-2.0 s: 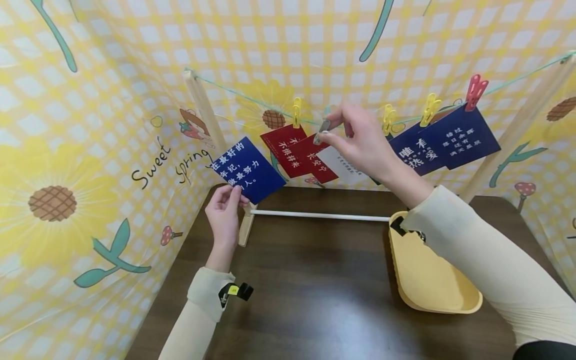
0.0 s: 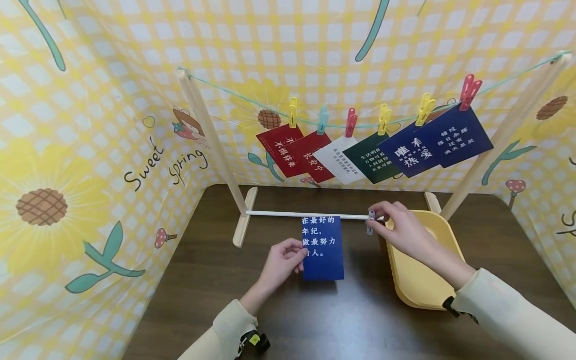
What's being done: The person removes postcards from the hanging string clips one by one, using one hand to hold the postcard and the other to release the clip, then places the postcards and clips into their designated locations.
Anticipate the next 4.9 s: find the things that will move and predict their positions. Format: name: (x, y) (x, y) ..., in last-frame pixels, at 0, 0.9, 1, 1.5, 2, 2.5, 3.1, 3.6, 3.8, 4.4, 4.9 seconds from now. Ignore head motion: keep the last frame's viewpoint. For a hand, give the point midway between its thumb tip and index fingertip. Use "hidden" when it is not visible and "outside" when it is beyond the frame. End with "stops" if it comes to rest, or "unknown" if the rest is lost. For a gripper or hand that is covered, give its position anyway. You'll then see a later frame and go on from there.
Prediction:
blue postcard with white text: (322, 248) (328, 277) (327, 278) stops
gray clothespin: (371, 221) (399, 242) (401, 244) (412, 264) (413, 276) stops
left hand: (298, 250) (305, 275) (304, 277) (304, 281) (304, 282) (303, 281) (304, 283) (304, 278) (304, 278) (304, 277) (301, 252)
right hand: (358, 216) (386, 237) (388, 239) (396, 255) (396, 269) (396, 273) (397, 273) (396, 269) (396, 269) (391, 251) (364, 219)

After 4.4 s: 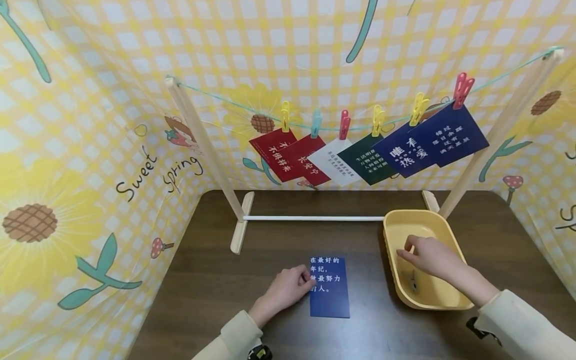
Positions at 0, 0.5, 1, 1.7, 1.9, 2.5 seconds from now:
left hand: (303, 281) (299, 256) (284, 214) (263, 177) (262, 172) (264, 166)
right hand: (390, 252) (361, 221) (329, 184) (293, 118) (285, 108) (275, 112)

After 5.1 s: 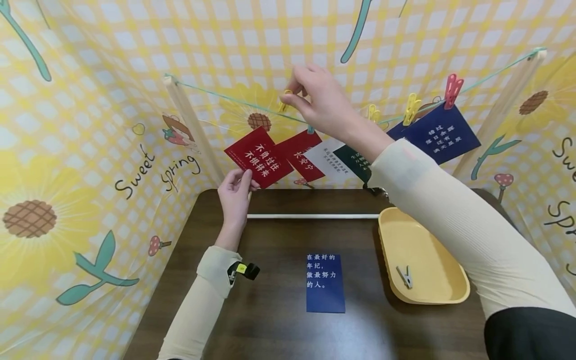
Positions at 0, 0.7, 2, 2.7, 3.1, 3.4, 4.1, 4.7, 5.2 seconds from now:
red postcard with eight large characters: (259, 158) (259, 169) (299, 222) (318, 265) (320, 274) (322, 278) stops
yellow clothespin: (285, 101) (321, 126) (373, 206) (390, 230) (408, 251) (417, 263) (421, 278) stops
left hand: (242, 171) (242, 183) (275, 224) (295, 260) (297, 270) (298, 275) stops
right hand: (277, 99) (314, 125) (361, 205) (377, 227) (393, 247) (404, 257) (406, 265) stops

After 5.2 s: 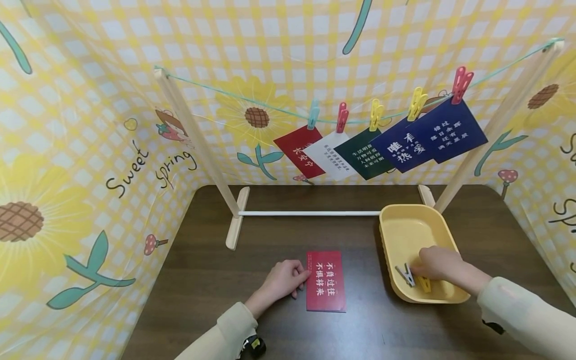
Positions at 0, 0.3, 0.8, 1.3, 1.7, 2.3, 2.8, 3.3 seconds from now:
left hand: (298, 275) (297, 275) (297, 275) (298, 267) (299, 244) (292, 197) (290, 172) (289, 166)
right hand: (407, 265) (406, 265) (406, 257) (397, 243) (376, 215) (349, 181) (320, 136) (306, 107)

